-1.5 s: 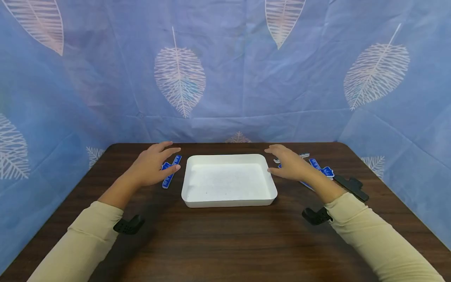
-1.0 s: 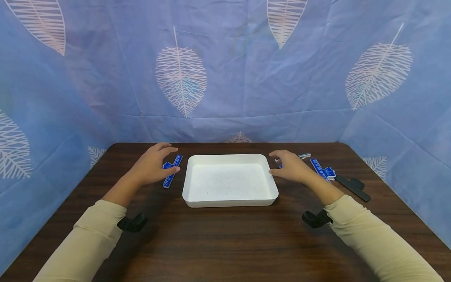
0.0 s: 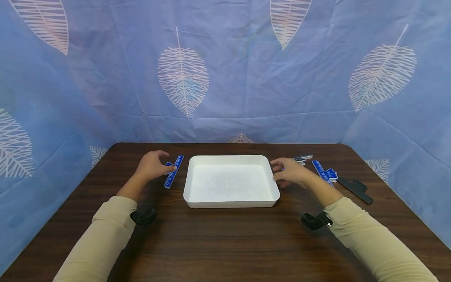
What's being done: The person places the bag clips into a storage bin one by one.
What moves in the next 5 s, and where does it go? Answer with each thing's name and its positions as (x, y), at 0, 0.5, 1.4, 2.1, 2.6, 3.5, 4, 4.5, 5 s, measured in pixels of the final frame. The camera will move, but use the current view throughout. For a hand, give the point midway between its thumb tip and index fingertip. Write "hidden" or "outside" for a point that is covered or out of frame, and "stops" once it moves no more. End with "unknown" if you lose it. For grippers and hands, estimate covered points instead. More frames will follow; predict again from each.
blue piano-key bag clip: (173, 172) (174, 171) (172, 173) (175, 164) (182, 162) (202, 163) (212, 170) (218, 172) (224, 175)
left hand: (176, 161) (180, 166) (179, 170) (182, 162) (191, 160) (212, 163) (221, 173) (226, 175) (232, 177)

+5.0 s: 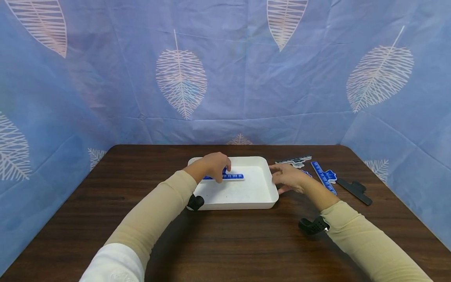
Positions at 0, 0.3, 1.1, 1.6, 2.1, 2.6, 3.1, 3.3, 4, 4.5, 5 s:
left hand: (231, 178) (231, 180) (235, 176) (237, 173) (230, 169) (218, 170) (207, 171) (202, 172) (192, 171) (193, 171) (194, 175)
right hand: (275, 175) (275, 174) (274, 175) (274, 175) (274, 176) (275, 177) (277, 176) (279, 177) (292, 178) (306, 177) (311, 175)

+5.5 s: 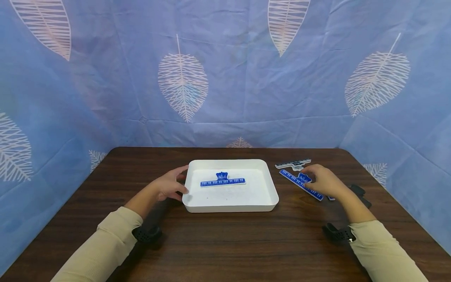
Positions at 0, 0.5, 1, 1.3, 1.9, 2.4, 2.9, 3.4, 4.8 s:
blue piano-key bag clip: (302, 183) (302, 183) (300, 184) (300, 184) (300, 181) (300, 173) (291, 167) (282, 167) (256, 174)
right hand: (307, 178) (301, 182) (301, 184) (301, 185) (300, 182) (300, 174) (292, 168) (283, 167) (257, 176)

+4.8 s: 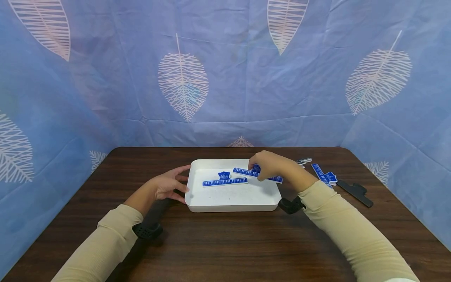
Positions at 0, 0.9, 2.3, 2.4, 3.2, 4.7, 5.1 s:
right hand: (258, 175) (253, 176) (252, 175) (251, 174) (257, 169) (294, 171) (306, 174)

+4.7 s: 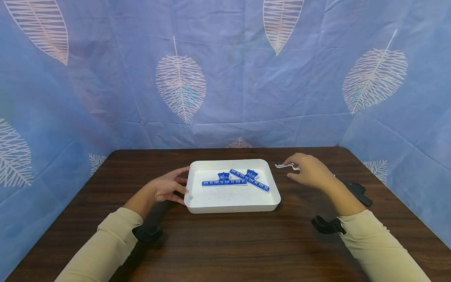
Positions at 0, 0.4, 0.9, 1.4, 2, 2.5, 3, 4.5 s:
right hand: (292, 171) (305, 174) (318, 177) (332, 180) (346, 180) (355, 183) (352, 186) (351, 186)

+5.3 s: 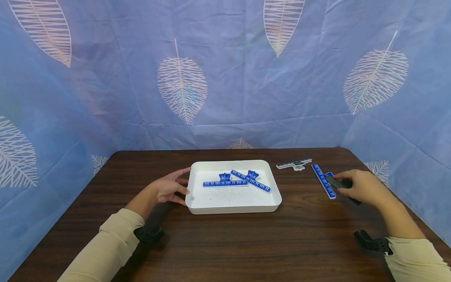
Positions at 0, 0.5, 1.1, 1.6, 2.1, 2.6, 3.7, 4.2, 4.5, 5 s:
black bag clip: (345, 189) (334, 189) (321, 187) (311, 183) (300, 177) (290, 174) (273, 177) (264, 179) (259, 181) (255, 182)
right hand: (341, 185) (331, 185) (318, 184) (309, 181) (298, 176) (287, 174) (271, 178) (261, 180) (257, 182) (252, 182)

